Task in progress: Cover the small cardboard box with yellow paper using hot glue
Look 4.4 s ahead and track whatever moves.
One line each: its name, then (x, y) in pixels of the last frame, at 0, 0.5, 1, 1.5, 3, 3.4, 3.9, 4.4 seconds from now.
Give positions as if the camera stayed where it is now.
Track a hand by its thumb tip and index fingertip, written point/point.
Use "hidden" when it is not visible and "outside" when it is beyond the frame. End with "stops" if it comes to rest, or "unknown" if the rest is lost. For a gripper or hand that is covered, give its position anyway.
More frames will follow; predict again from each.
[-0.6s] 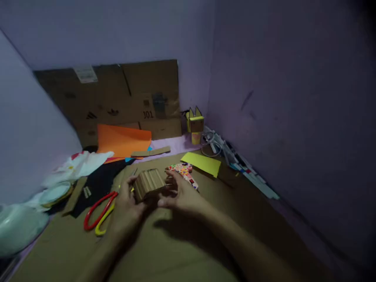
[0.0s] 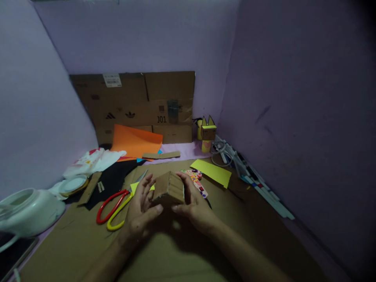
small cardboard box: (169, 190) (164, 194) (166, 194) (167, 198) (167, 198) (167, 199) (168, 199) (166, 203)
left hand: (162, 203)/(153, 177) (164, 207)/(159, 182) (165, 206)/(161, 180) (146, 202)/(153, 179) (145, 200)/(147, 187) (152, 208)/(159, 185) (152, 204)/(158, 187) (162, 215)/(165, 190)
right hand: (172, 212)/(174, 175) (170, 197)/(170, 181) (172, 194)/(172, 180) (175, 205)/(169, 178) (171, 214)/(165, 185) (172, 212)/(170, 180) (168, 208)/(174, 179) (168, 206)/(169, 183)

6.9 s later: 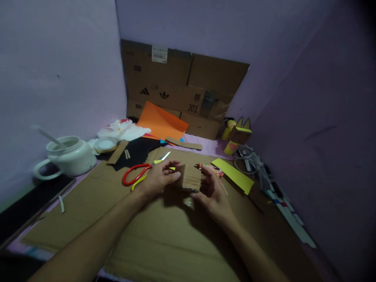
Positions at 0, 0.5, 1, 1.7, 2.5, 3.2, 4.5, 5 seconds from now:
small cardboard box: (190, 178) (185, 184) (186, 188) (183, 193) stops
small yellow paper square: (163, 163) (163, 163) (163, 163) (166, 166) (187, 174) (184, 179) stops
left hand: (183, 175)/(180, 164) (186, 194)/(188, 168) (176, 196)/(192, 166) (164, 168)/(161, 162) (181, 168)/(177, 163) (173, 164)/(170, 170) (184, 178)/(180, 172) (187, 178)/(183, 172)
right hand: (191, 194)/(199, 172) (187, 199)/(193, 183) (188, 200)/(191, 173) (196, 195)/(199, 169) (197, 172)/(202, 180) (187, 166)/(188, 170) (189, 177)/(197, 186) (191, 177)/(197, 185)

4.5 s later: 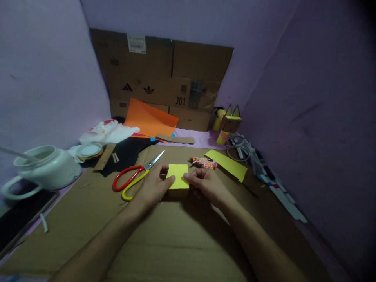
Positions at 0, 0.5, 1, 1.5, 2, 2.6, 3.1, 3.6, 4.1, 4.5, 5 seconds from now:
small cardboard box: (177, 192) (177, 192) (177, 192) (177, 192) (177, 192) (178, 184) (188, 178) (184, 178) (181, 185) (179, 190) (178, 189)
small yellow paper square: (177, 176) (178, 176) (178, 176) (176, 176) (177, 174) (170, 167) (174, 172) (162, 168) (175, 184) stops
left hand: (177, 176)/(172, 170) (179, 175)/(176, 169) (179, 175)/(178, 172) (169, 165)/(169, 174) (178, 178)/(170, 172) (173, 172)/(166, 172) (178, 176)/(177, 171) (163, 170)/(161, 169) (174, 173)/(173, 176) (175, 174)/(175, 176) (176, 176)/(170, 168)
right hand: (182, 174)/(191, 182) (184, 174)/(191, 181) (183, 175)/(191, 181) (192, 161)/(189, 168) (195, 160)/(189, 164) (183, 190)/(180, 175) (174, 202)/(184, 159) (186, 191)/(183, 169) unknown

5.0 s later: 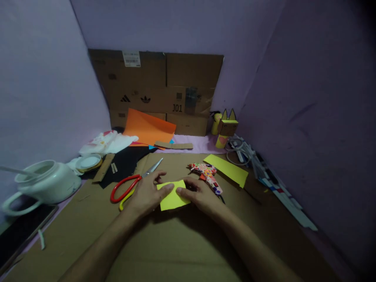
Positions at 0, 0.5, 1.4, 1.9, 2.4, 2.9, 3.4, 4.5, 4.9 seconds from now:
small cardboard box: (175, 199) (176, 205) (175, 201) (174, 200) (174, 202) (179, 195) (180, 195) (182, 194) (177, 196)
small yellow paper square: (173, 195) (176, 204) (175, 197) (174, 192) (176, 186) (181, 181) (202, 198) (168, 195) (159, 185)
left hand: (172, 184)/(168, 177) (178, 202)/(174, 183) (177, 186)/(175, 182) (173, 180)/(177, 179) (170, 177)/(176, 177) (180, 208)/(181, 175) (178, 213)/(178, 185) (172, 186)/(167, 187) (162, 177)/(158, 175)
right hand: (177, 190)/(174, 186) (179, 200)/(180, 188) (181, 189)/(174, 185) (183, 186)/(181, 183) (180, 189)/(190, 195) (187, 184)/(194, 188) (205, 188)/(204, 174) (175, 217)/(183, 170) (173, 220)/(181, 173)

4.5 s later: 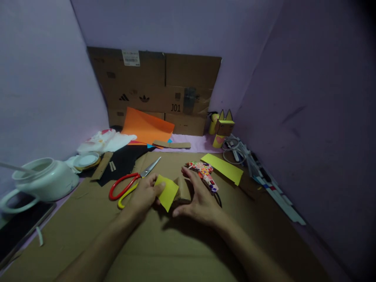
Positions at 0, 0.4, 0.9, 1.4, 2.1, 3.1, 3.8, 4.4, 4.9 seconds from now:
small cardboard box: (180, 191) (175, 193) (178, 194) (178, 194) (186, 190) (181, 190) (178, 195) (182, 183) (184, 180)
small yellow paper square: (166, 192) (158, 182) (170, 186) (166, 183) (170, 182) (172, 185) (175, 188) (176, 193) (176, 188)
left hand: (170, 184)/(166, 185) (161, 175)/(157, 173) (173, 178)/(166, 175) (170, 180)/(164, 176) (174, 179)/(169, 181) (176, 181)/(171, 181) (178, 184)/(175, 183) (178, 192)/(173, 174) (177, 187)/(172, 175)
right hand: (173, 213)/(181, 169) (171, 216)/(179, 172) (184, 186)/(184, 189) (182, 200)/(184, 176) (175, 212)/(178, 178) unknown

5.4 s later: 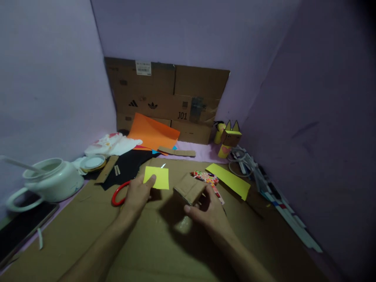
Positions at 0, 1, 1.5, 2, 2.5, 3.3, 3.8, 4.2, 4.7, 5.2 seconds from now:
small cardboard box: (190, 190) (172, 185) (171, 185) (172, 185) (172, 188) (168, 190) (171, 189) (172, 191) stops
colorful patterned hot glue gun: (208, 179) (207, 181) (206, 171) (229, 164) (209, 177) (197, 198) (197, 197) (199, 195) (201, 191) (202, 189)
left hand: (159, 176)/(158, 178) (176, 199)/(168, 175) (172, 197)/(167, 174) (174, 198)/(167, 175) (173, 198)/(167, 174) (170, 199)/(169, 174) (172, 199)/(171, 176) (170, 198)/(174, 177) (168, 201)/(176, 179) (168, 201)/(173, 177)
right hand: (185, 207)/(192, 186) (207, 192)/(210, 193) (209, 182)/(209, 188) (235, 176)/(227, 178) (206, 196)/(207, 196) (198, 215)/(192, 209) (199, 215)/(195, 216) (199, 213)/(197, 213) (200, 208)/(200, 212) (201, 207)/(197, 202)

